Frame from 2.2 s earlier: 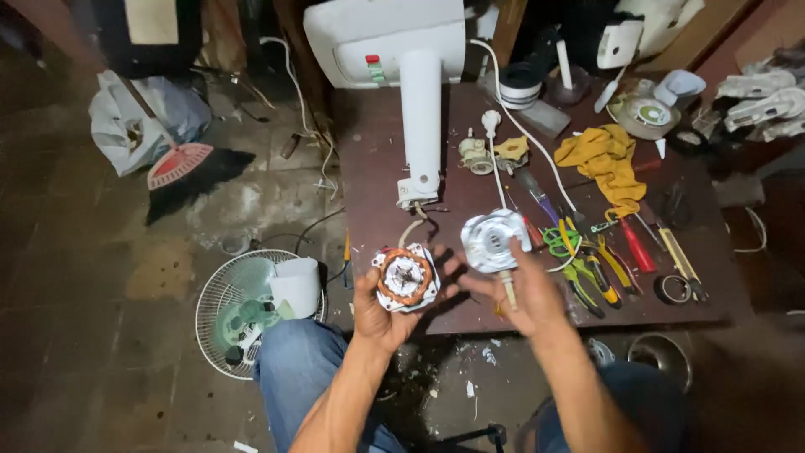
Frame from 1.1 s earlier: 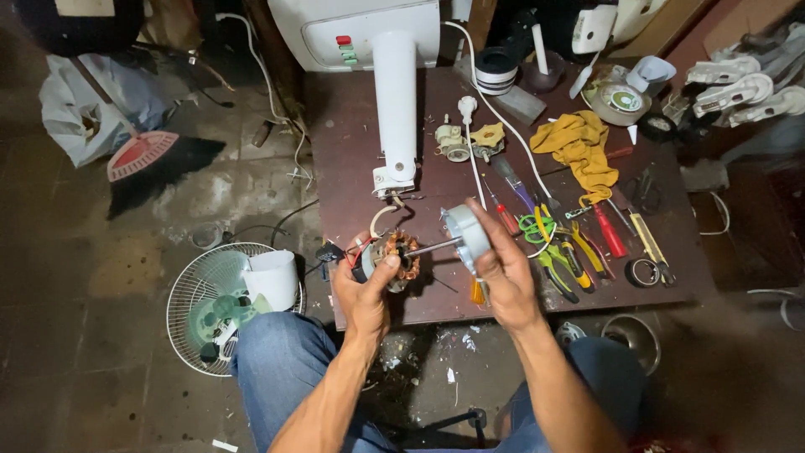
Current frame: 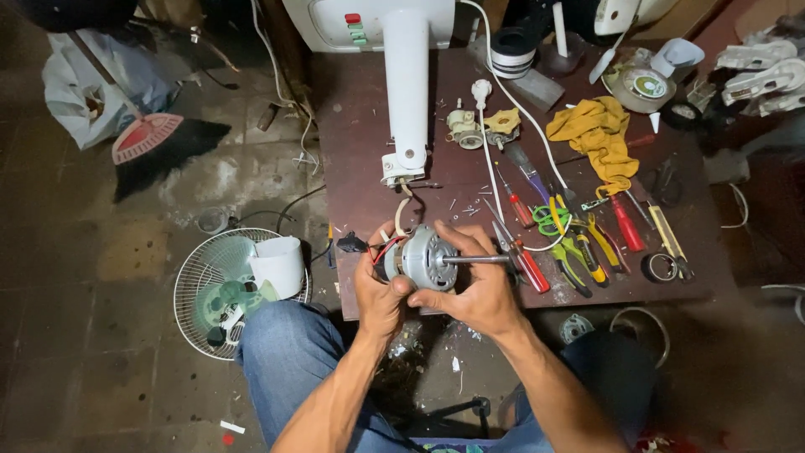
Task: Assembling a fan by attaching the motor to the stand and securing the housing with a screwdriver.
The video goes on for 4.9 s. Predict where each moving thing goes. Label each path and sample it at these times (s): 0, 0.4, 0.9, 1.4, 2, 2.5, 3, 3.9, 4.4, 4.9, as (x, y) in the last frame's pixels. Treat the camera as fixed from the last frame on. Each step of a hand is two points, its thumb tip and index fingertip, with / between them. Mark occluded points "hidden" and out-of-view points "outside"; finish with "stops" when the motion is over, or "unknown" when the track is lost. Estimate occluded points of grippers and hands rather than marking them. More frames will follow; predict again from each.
fan motor body with copper coils and shaft: (401, 259) (405, 258) (404, 248) (407, 259) (406, 255) (375, 243) (371, 243) stops
silver motor housing cover: (430, 259) (414, 256) (413, 246) (423, 262) (420, 257) (390, 247) (384, 247) (381, 248) (382, 249) (377, 245)
left hand: (404, 289)/(391, 224) (374, 256)/(391, 228) (388, 243)/(402, 240) (428, 270)/(413, 255) (444, 284)/(422, 251) (412, 269)/(364, 206) (402, 267)/(352, 204) (396, 265)/(353, 213) (397, 266)/(353, 215) (392, 263)/(349, 215)
right hand: (406, 303)/(434, 226) (422, 285)/(430, 216) (435, 251)/(432, 239) (453, 267)/(447, 259) (434, 276)/(448, 267) (443, 280)/(454, 293) (439, 280)/(440, 277) (439, 279)/(437, 282) (443, 278)/(447, 294) (433, 283)/(443, 261)

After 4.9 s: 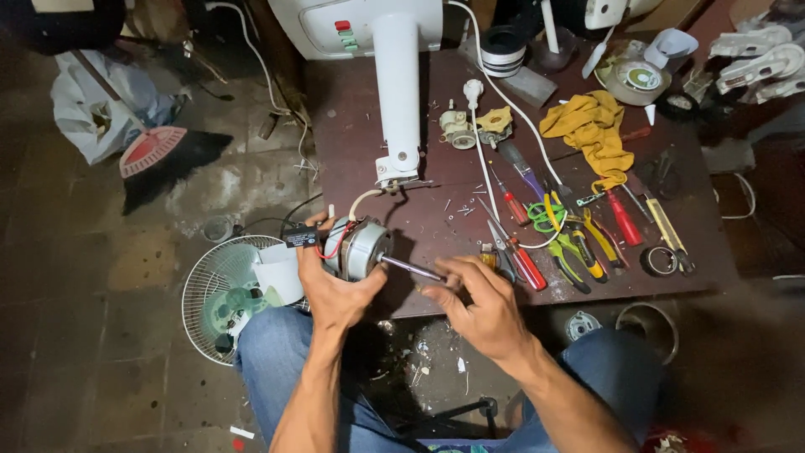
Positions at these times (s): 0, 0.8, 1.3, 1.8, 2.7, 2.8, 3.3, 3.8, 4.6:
fan motor body with copper coils and shaft: (356, 249) (363, 253) (372, 259) stops
silver motor housing cover: (369, 250) (377, 257) (387, 262) (390, 266) (388, 266) (384, 268) (378, 270) (375, 274) (389, 269)
left hand: (384, 267)/(340, 222) (391, 279)/(355, 240) (398, 285)/(365, 244) (400, 278)/(374, 246) (399, 276)/(369, 250) (401, 277)/(369, 248) (401, 279)/(369, 250) (400, 277)/(372, 251) (387, 260)/(366, 249)
right hand: (425, 287)/(435, 263) (435, 270)/(451, 291) (465, 214)/(475, 222) (486, 209)/(488, 204) (434, 251)/(432, 237) (411, 267)/(412, 249) (393, 261)/(392, 247) (388, 260)/(389, 246) (449, 221)/(452, 220)

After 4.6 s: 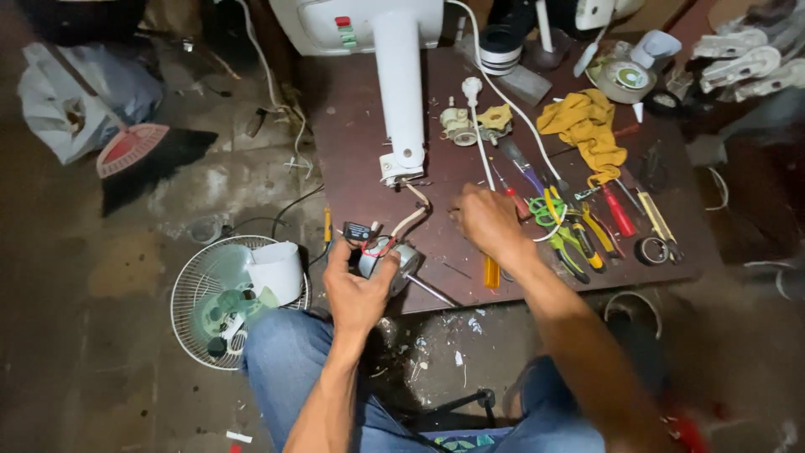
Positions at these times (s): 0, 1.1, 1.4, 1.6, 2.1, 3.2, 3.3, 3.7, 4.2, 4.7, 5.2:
fan motor body with copper coils and shaft: (382, 260) (387, 264) (383, 267) (383, 268) (383, 272) (396, 262) (398, 261) (405, 267) stops
silver motor housing cover: (401, 267) (400, 271) (398, 272) (400, 272) (401, 276) (411, 271) (411, 270) (417, 274) stops
long red-handled screwdriver: (526, 249) (526, 249) (526, 249) (526, 249) (526, 249) (526, 249) (526, 249) (523, 249) (448, 291) stops
left hand: (399, 257)/(378, 247) (391, 264)/(379, 245) (392, 266)/(376, 241) (397, 266)/(369, 239) (398, 265)/(361, 243) (408, 261)/(383, 238) (415, 260)/(385, 243) (419, 269)/(391, 239) (426, 276)/(395, 227) (424, 272)/(394, 226) (421, 270)/(396, 229)
right hand: (452, 219)/(455, 217) (425, 215)/(425, 209) (390, 246)/(392, 243) (388, 249)/(392, 244) (382, 253)/(385, 247) (545, 216)/(549, 202) (511, 231)/(513, 221) (532, 243)/(529, 227) (462, 305)/(450, 298) (462, 298)/(450, 294) (461, 298)/(450, 298)

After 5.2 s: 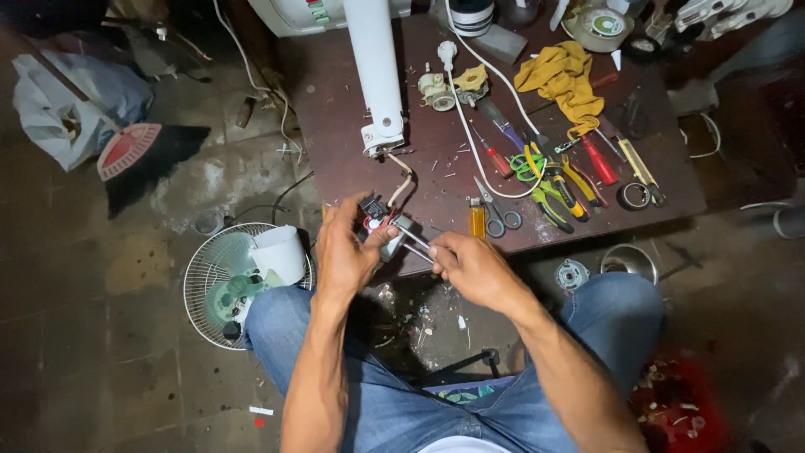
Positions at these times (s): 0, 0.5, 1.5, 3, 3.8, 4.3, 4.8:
long red-handled screwdriver: (424, 245) (425, 249) (420, 240) (418, 241) (436, 259) (419, 247) (414, 243)
left hand: (398, 229)/(372, 193) (397, 231)/(372, 195) (396, 232)/(371, 203) (398, 234)/(370, 198) (402, 235)/(371, 200) (404, 230)/(376, 204) (406, 230)/(377, 210)
right hand: (440, 254)/(431, 256) (415, 263)/(428, 244) (416, 252)/(427, 246) (416, 241)/(414, 255) (438, 278)/(427, 252) (425, 265)/(413, 243) (430, 263)/(425, 243)

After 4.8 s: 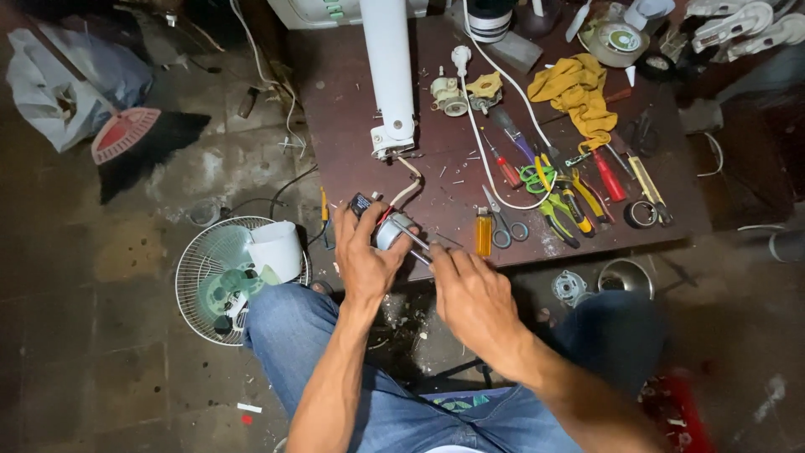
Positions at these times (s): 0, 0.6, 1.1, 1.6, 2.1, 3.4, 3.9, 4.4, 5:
fan motor body with copper coils and shaft: (389, 228) (392, 221) (396, 226) (404, 220) (394, 219) (397, 217) (396, 210) (397, 212) (407, 214)
silver motor housing cover: (399, 234) (402, 228) (405, 231) (414, 228) (402, 229) (406, 225) (411, 215) (414, 217) (421, 220)
long red-handled screwdriver: (423, 245) (425, 237) (421, 235) (479, 183) (497, 158) (473, 154) (386, 232) (402, 239) (431, 235)
left hand: (414, 232)/(386, 210) (417, 222)/(393, 205) (417, 224)/(391, 205) (431, 239)/(405, 193) (402, 248)/(369, 211) (410, 241)/(374, 220) (405, 240)/(386, 226) (404, 238)/(387, 227) (416, 243)/(392, 228)
right hand: (437, 267)/(433, 246) (429, 253)/(448, 256) (428, 240)/(439, 264) (480, 194)/(481, 201) (491, 176)/(499, 177) (470, 179)/(471, 173) (408, 246)/(412, 235) (408, 246)/(406, 233) (419, 234)/(423, 226)

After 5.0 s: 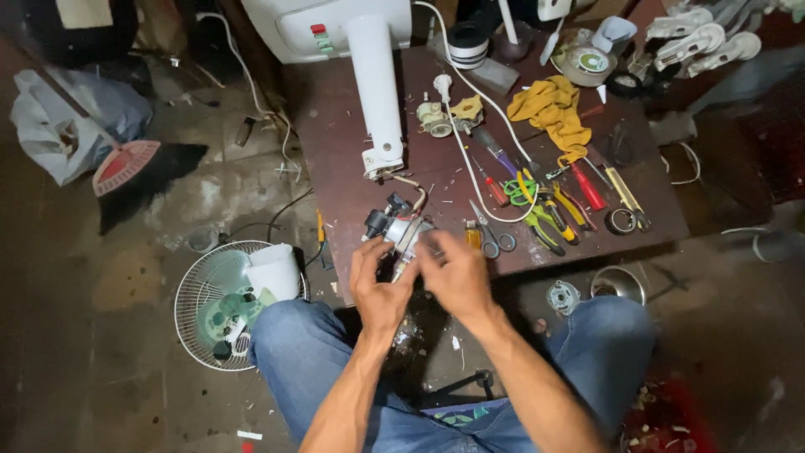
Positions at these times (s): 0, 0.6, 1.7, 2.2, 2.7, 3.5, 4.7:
long red-handled screwdriver: (429, 250) (460, 209) (445, 253) (452, 272) (416, 257) (418, 255) (445, 264)
left hand: (415, 259)/(392, 246) (419, 255)/(391, 241) (402, 260)/(401, 250) (412, 273)/(416, 268) (395, 253)/(400, 254) (393, 251)/(395, 246) (409, 255)/(401, 242)
right hand: (418, 250)/(421, 242) (465, 226)/(469, 222) (418, 266)/(419, 260) (419, 278)/(418, 271) (421, 252)/(415, 247) (418, 257)/(416, 256) (448, 272)/(442, 265)

